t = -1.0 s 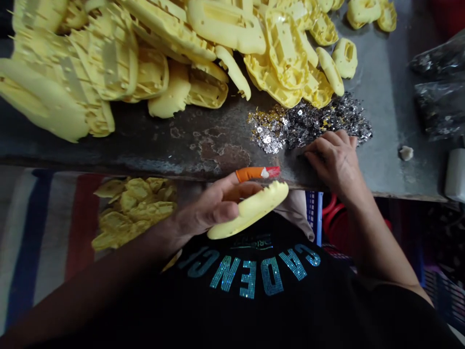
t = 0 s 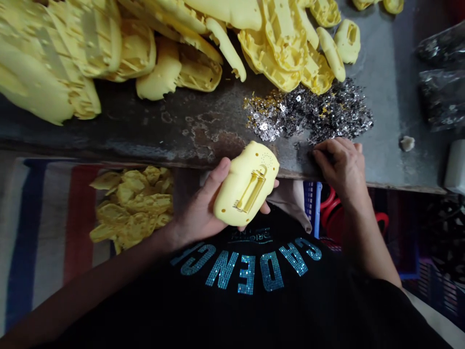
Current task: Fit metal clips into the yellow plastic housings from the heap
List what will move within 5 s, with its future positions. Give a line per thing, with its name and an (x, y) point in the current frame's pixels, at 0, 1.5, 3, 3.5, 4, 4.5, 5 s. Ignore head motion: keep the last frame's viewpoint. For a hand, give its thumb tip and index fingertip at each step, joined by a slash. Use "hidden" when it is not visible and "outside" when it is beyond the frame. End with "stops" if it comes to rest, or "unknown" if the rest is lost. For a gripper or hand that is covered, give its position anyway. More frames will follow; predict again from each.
yellow plastic housing: (247, 184) (259, 189) (262, 202) (248, 197) (211, 165) (243, 184) (247, 196)
small metal clip: hidden hidden hidden hidden hidden (260, 171) (267, 186)
left hand: (236, 160)/(274, 169) (247, 160)/(285, 168) (253, 207)/(271, 177) (238, 212)/(249, 192) (181, 161)/(226, 149) (221, 170)/(258, 161) (229, 184)/(266, 177)
right hand: (315, 151)/(313, 156) (285, 187)/(279, 190) (265, 200)/(268, 161) (261, 192)/(264, 155) (274, 139)/(274, 142) (265, 177)/(266, 179) (272, 187)/(272, 194)

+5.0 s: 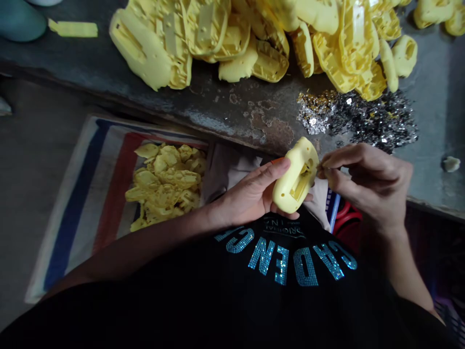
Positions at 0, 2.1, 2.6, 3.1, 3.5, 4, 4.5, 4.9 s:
yellow plastic housing: (296, 175) (283, 173) (186, 161) hidden hidden hidden hidden hidden
yellow plastic housing: (304, 48) (304, 48) (304, 48) (349, 65) (333, 166) (297, 169) (288, 179) (303, 173)
left hand: (292, 158)/(311, 164) (284, 180)/(284, 165) (192, 169)/(181, 161) unknown
right hand: (323, 170)/(325, 175) (295, 166)/(300, 130) (296, 91)/(301, 72) (365, 78)/(368, 73) (345, 180)/(352, 170) (319, 188)/(318, 177) (347, 146)/(342, 148) (374, 167)/(373, 159)

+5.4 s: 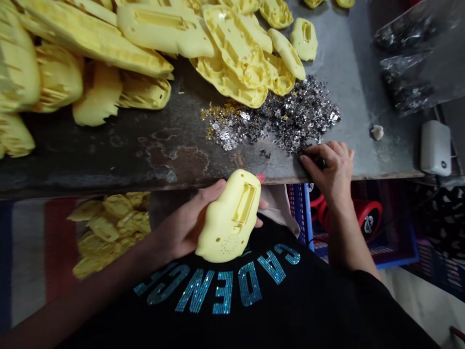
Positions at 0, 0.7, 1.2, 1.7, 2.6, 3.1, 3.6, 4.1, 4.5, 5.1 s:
yellow plastic housing: (230, 217) (234, 226) (228, 233) (218, 239) (220, 230) (215, 231) (166, 185) (194, 201) (198, 222) (206, 223)
small metal clip: hidden (277, 184) (252, 197) (251, 196) hidden hidden hidden hidden hidden hidden
left hand: (224, 178)/(259, 183) (234, 182)/(267, 182) (234, 183)/(270, 184) (228, 186)/(266, 183) (225, 250)/(251, 197) unknown
right hand: (302, 156)/(304, 155) (283, 187)/(279, 187) (262, 202)/(248, 204) (265, 205)/(242, 206) (250, 211)/(251, 197) (235, 208)/(246, 199) (284, 160)/(279, 159) (274, 160)/(275, 160) (244, 200)/(230, 204) (245, 205)/(229, 208)

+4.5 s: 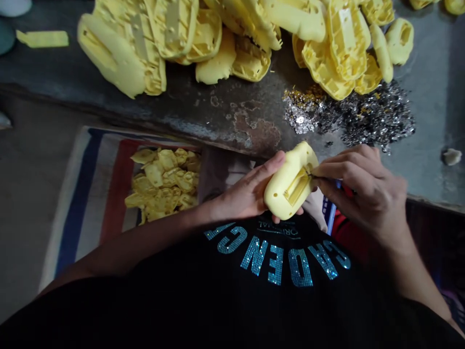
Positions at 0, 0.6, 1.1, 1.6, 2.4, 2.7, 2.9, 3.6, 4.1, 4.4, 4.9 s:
yellow plastic housing: (291, 181) (291, 185) (293, 186) (295, 187) (263, 169) (254, 159) (258, 159) (274, 171) (287, 187) (289, 188) (289, 184)
left hand: (291, 154)/(313, 175) (287, 156)/(312, 172) (294, 167)/(315, 167) (298, 173)/(308, 166) (256, 162)/(273, 152) (242, 148)/(266, 141) (246, 151)/(270, 145) (268, 164)/(287, 155) (280, 169)/(307, 154) (280, 175)/(303, 158) (279, 175)/(295, 153)
right hand: (315, 179)/(308, 177) (312, 184)/(304, 180) (309, 180)/(319, 179) (304, 188)/(308, 154) (311, 146)/(307, 137) (313, 132)/(309, 135) (320, 152)/(318, 155) (327, 158)/(326, 162) (299, 178)/(309, 178) (295, 177)/(308, 182) (301, 173)/(301, 177)

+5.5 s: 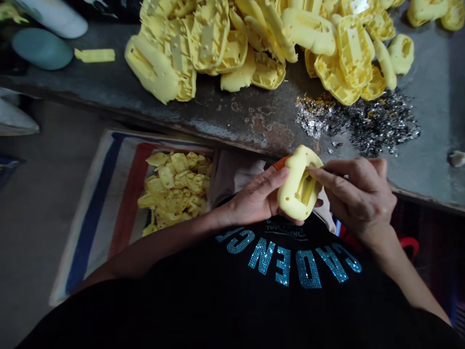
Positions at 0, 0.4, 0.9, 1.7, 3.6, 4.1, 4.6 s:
yellow plastic housing: (300, 183) (298, 188) (307, 193) (276, 182) hidden hidden hidden
left hand: (288, 166)/(314, 157) (287, 177)/(306, 157) (293, 175)/(322, 169) (273, 200)/(281, 171) unknown
right hand: (316, 181)/(301, 175) (313, 189)/(297, 183) (341, 193)/(333, 185) (285, 176)/(287, 144) (359, 169)/(354, 164) (365, 166)/(362, 169) (358, 165)/(359, 166)

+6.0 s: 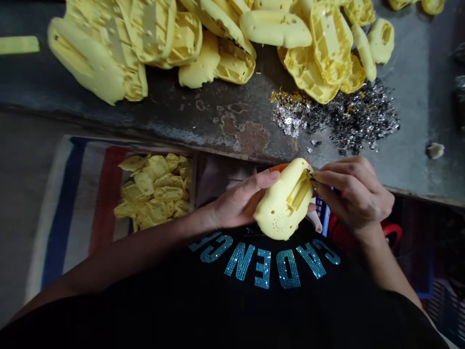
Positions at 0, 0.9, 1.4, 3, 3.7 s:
yellow plastic housing: (285, 200) (287, 199) (287, 204) hidden (266, 163)
right hand: (313, 180)/(310, 177) (320, 182)/(313, 177) (317, 188)/(305, 178) (307, 162)/(304, 159) (334, 157)/(330, 155)

